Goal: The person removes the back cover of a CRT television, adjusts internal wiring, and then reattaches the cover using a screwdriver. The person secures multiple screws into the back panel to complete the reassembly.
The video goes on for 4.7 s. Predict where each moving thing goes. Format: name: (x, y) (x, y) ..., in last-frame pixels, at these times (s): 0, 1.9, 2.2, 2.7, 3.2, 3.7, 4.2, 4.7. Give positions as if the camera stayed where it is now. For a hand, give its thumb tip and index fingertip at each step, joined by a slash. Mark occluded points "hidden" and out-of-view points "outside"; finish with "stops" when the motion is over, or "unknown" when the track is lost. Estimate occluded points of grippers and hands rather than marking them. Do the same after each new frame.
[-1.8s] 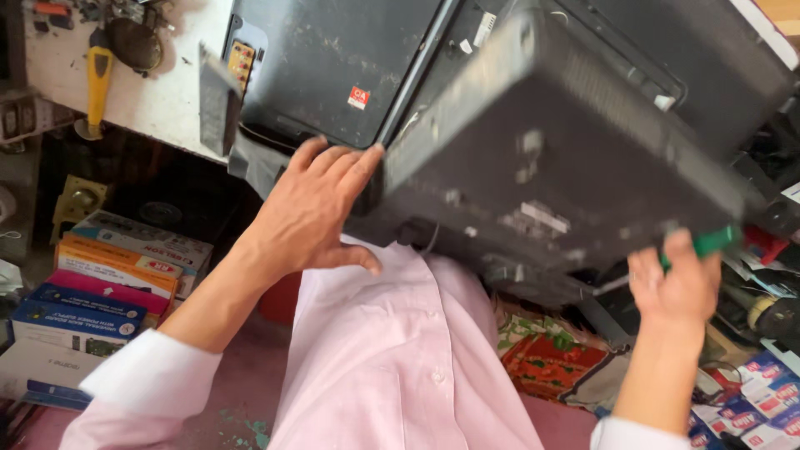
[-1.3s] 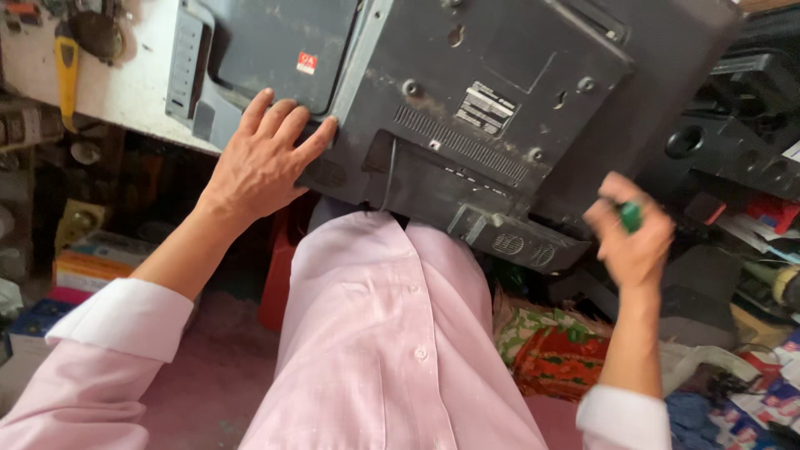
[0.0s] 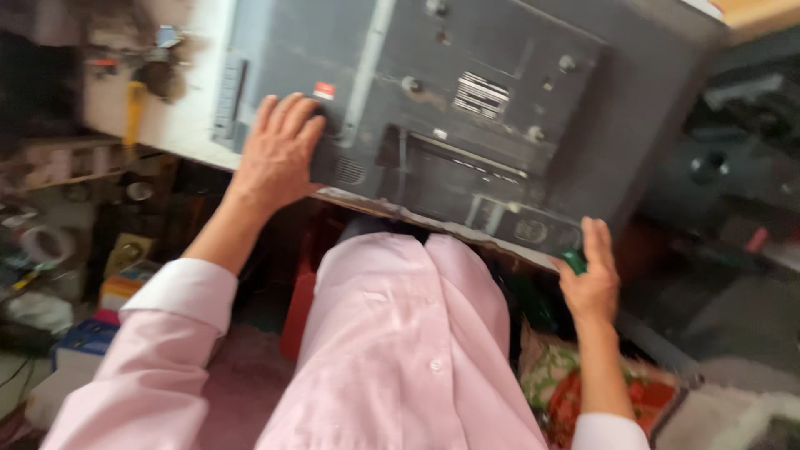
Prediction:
green-handled screwdriver: (578, 264) (610, 254) (614, 243) (622, 156) (395, 93) (307, 41) outside outside
dark grey flat television: (450, 100) (394, 101) (412, 116) (477, 45) stops
grey vented back cover panel: (482, 94) (432, 89) (456, 101) (475, 57) stops
right hand: (554, 259)/(591, 221) (601, 225)/(605, 232) (600, 223)/(615, 242) (599, 160)/(615, 154) (368, 102)/(381, 80) (285, 60)/(281, 23) (73, 13)/outside outside

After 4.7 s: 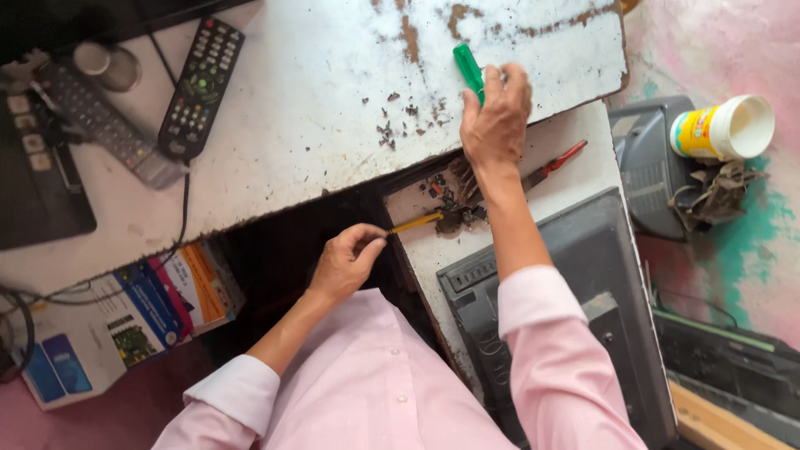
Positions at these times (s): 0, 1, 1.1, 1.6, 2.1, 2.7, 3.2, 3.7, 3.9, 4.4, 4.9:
left hand: (383, 240)/(383, 229) (367, 138)/(367, 130) (380, 124)/(379, 119) (403, 112)/(406, 115) (406, 107)/(406, 112) (374, 92)/(371, 94) (330, 135)/(343, 129) (326, 163)/(346, 155) (329, 169)/(349, 163) (360, 193)/(372, 203) (358, 197)/(375, 199)
right hand: (462, 78)/(485, 54) (410, 102)/(415, 101) (410, 96)/(417, 98) (425, 113)/(423, 108) (423, 115)/(419, 106) (420, 117)/(419, 110) (445, 114)/(448, 112) (407, 136)/(409, 129) (413, 133)/(414, 135) (368, 216)/(366, 204) (440, 158)/(435, 160)

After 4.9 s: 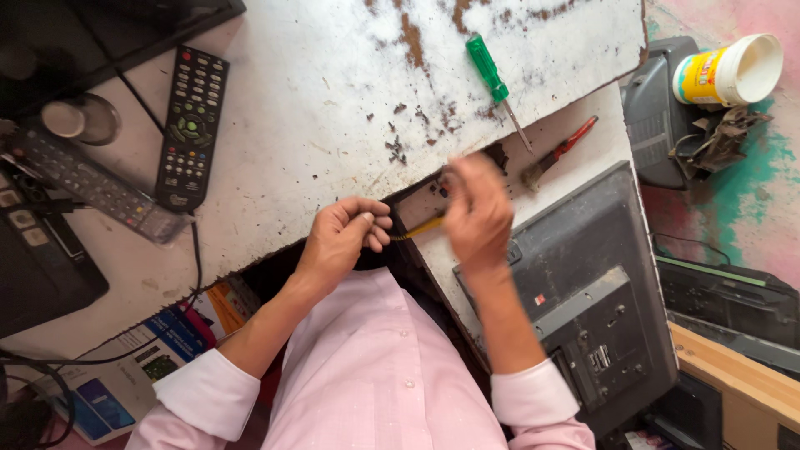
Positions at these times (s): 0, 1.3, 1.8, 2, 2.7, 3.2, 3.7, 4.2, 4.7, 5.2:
green-handled screwdriver: (499, 91) (675, 402) (635, 424) (629, 421) outside outside outside outside outside (613, 447)
left hand: (370, 213)/(387, 212) (515, 332)/(505, 336) (523, 357)/(512, 353) (514, 352)/(507, 352) (550, 377)/(547, 386) (547, 385)/(542, 389) (540, 391)/(533, 394) (543, 387)/(539, 394) (543, 390)/(538, 394) (518, 376)/(516, 387)
right hand: (453, 167)/(447, 168) (662, 393)/(661, 383) (622, 413)/(665, 421) (615, 408)/(653, 419) outside outside outside outside outside (590, 434)/outside

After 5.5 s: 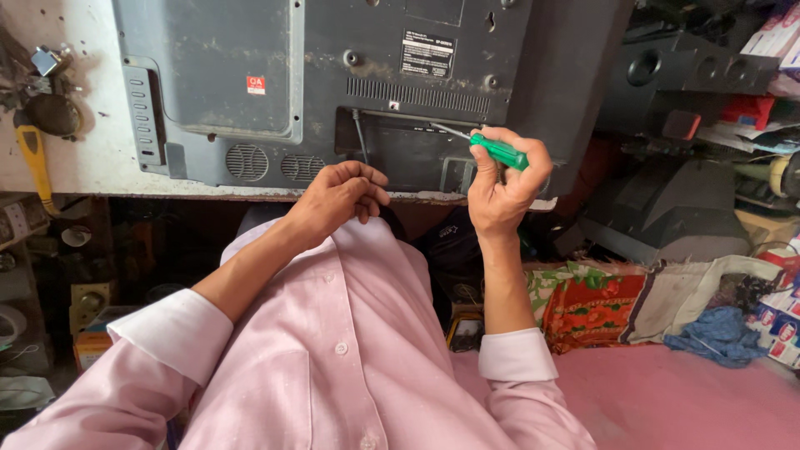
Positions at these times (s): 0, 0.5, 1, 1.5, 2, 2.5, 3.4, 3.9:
green-handled screwdriver: (482, 144) (477, 138) (470, 127) (474, 122) (471, 129) (466, 132) (471, 125) (467, 135)
left hand: (366, 180)/(382, 184) (368, 179)/(381, 189) (367, 181)/(376, 204) (365, 187)/(379, 189) (342, 182)/(351, 181) (339, 180)/(336, 185) stops
right hand: (475, 147)/(515, 140) (466, 142)/(503, 129) (494, 127)/(512, 101) (486, 121)/(507, 128) (483, 120)/(508, 139) (471, 111)/(496, 129) (491, 118)/(510, 137) (483, 115)/(505, 144)

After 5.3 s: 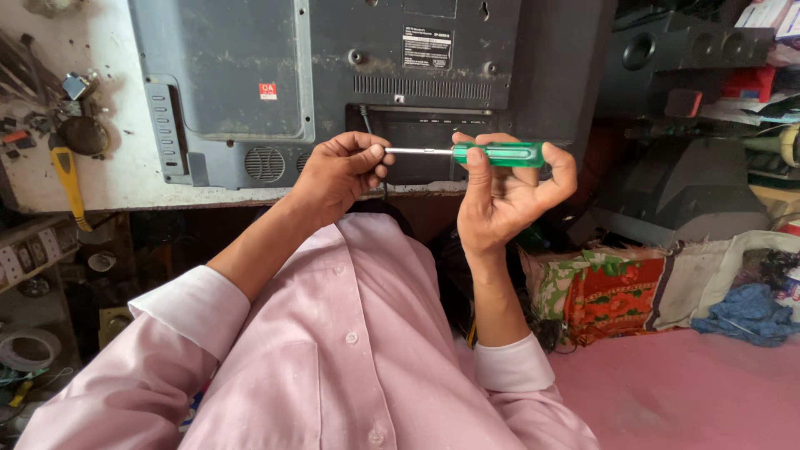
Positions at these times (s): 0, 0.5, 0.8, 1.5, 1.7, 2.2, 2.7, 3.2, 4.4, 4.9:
green-handled screwdriver: (468, 154) (459, 159) (466, 111) (431, 91) (437, 87) (434, 92) (446, 83) (433, 89) (442, 85) (438, 85)
left hand: (379, 145)/(384, 145) (379, 147)/(387, 144) (376, 153)/(386, 140) (353, 163)/(362, 167) (350, 168)/(358, 175) (337, 175)/(348, 176) (344, 172)/(354, 172) (321, 117)/(375, 132) (344, 180)/(349, 177) (340, 165)/(349, 162)
right hand: (474, 151)/(542, 141) (464, 161)/(529, 133) (467, 115)/(520, 93) (414, 91)/(455, 56) (440, 90)/(461, 52) (414, 74)/(442, 88) (422, 77)/(453, 95) (428, 75)/(468, 91) (416, 84)/(447, 96) (404, 87)/(435, 89)

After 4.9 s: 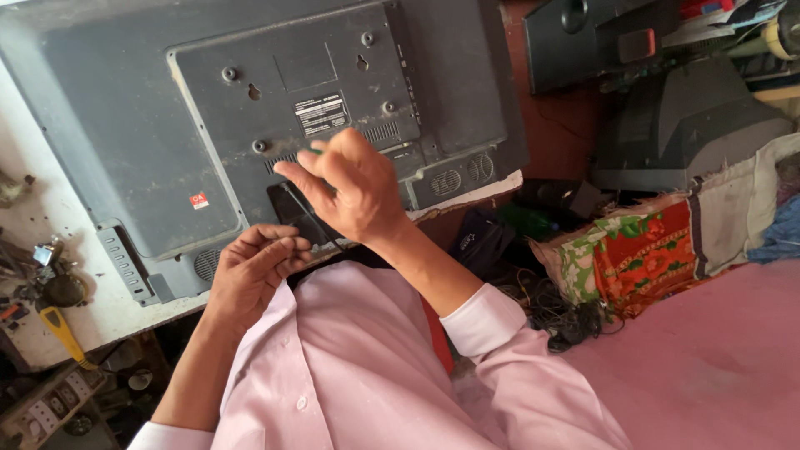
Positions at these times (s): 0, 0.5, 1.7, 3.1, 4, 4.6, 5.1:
green-handled screwdriver: (315, 153) (370, 206) (434, 198) (443, 103) (447, 93) (450, 106) (439, 99)
left hand: (282, 240)/(289, 234) (296, 223)/(302, 219) (356, 208)/(363, 202) (306, 230)/(317, 232) (297, 234)/(304, 237) stops
right hand: (286, 165)/(312, 158) (368, 210)/(411, 177) (439, 199)/(483, 168) (434, 102)/(467, 65) (457, 91)/(480, 80) (450, 98)/(478, 95) (452, 88)/(471, 100)

